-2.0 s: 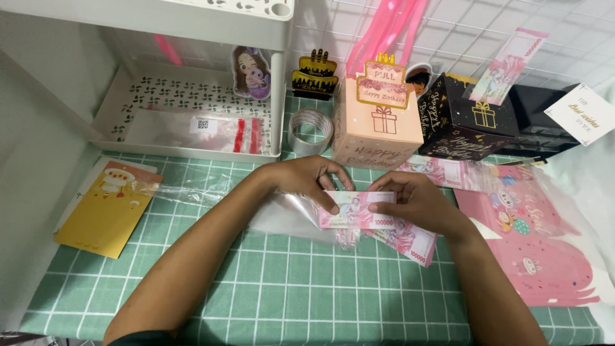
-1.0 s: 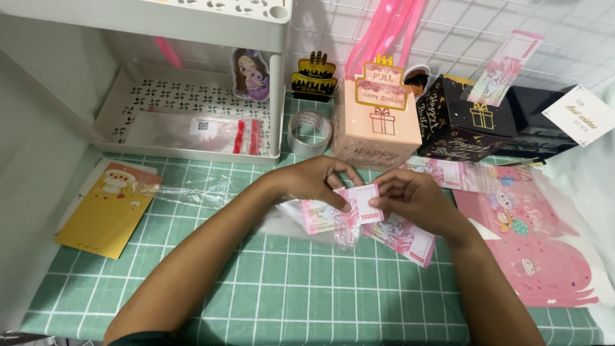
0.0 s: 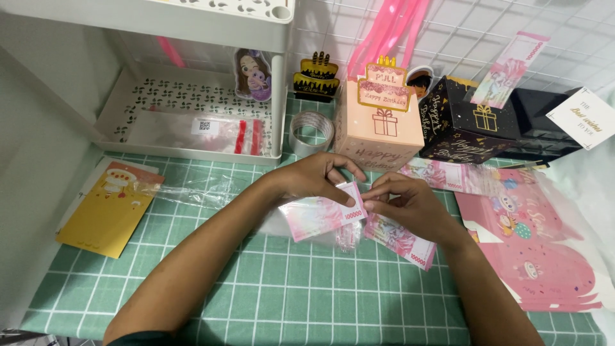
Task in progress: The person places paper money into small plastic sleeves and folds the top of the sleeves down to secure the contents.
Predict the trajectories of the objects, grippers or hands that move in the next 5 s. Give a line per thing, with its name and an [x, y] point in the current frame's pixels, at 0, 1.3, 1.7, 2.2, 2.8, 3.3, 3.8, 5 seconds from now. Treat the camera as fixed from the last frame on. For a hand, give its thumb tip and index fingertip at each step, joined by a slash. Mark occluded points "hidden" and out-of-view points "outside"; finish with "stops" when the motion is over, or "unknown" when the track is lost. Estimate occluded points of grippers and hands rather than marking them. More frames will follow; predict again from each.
pink 100000 banknote: [326, 211] [328, 212] [327, 207] [323, 210] [321, 210] [327, 208] [361, 197] [430, 176]
clear plastic sleeve: [321, 212] [325, 213] [324, 208] [322, 211] [321, 210] [326, 208] [363, 196] [432, 176]
left hand: [352, 206]/[363, 180] [347, 210]/[360, 182] [350, 201]/[361, 176] [354, 197]/[363, 172] [355, 198]/[363, 174] [352, 205]/[360, 182] [357, 201]/[360, 188] [328, 224]/[327, 199]
right hand: [366, 206]/[361, 195] [364, 213]/[362, 196] [364, 211]/[362, 193] [359, 218]/[356, 197] [361, 216]/[361, 205] [370, 209]/[375, 199] [401, 195]/[431, 175] [415, 221]/[424, 209]

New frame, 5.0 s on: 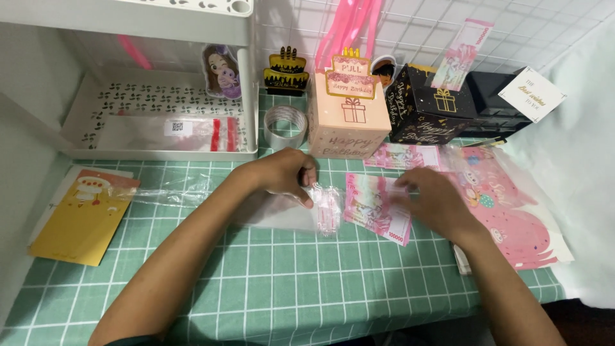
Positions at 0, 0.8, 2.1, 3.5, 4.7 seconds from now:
pink 100000 banknote: [379, 204] [378, 198] [344, 184] [312, 170] [313, 188]
clear plastic sleeve: [288, 207] [302, 178] [274, 211] [271, 198] [272, 201]
left hand: [310, 210]/[307, 187] [320, 172]/[320, 179] [306, 209]/[311, 209] [286, 197]/[295, 200] [298, 199]/[306, 199]
right hand: [391, 200]/[398, 188] [388, 189]/[386, 193] [359, 189]/[356, 171] [336, 181]/[348, 169] [326, 198]/[325, 185]

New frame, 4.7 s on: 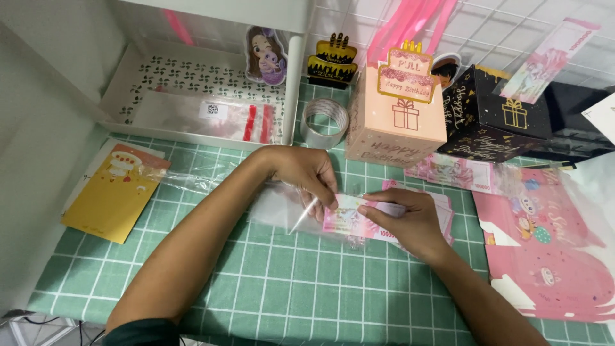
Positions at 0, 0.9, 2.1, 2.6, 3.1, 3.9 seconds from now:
pink 100000 banknote: [363, 218] [377, 203] [376, 189] [378, 179] [373, 180] [364, 179]
clear plastic sleeve: [304, 208] [308, 207] [312, 194] [314, 197] [309, 196] [317, 194]
left hand: [332, 208]/[339, 207] [328, 203]/[335, 203] [343, 193]/[349, 193] [346, 202]/[353, 199] [352, 198]/[357, 193] [362, 192]/[363, 185]
right hand: [361, 210]/[363, 195] [381, 195]/[387, 184] [391, 190]/[401, 172] [396, 184]/[415, 163] [390, 188]/[409, 162] [404, 182]/[406, 170]

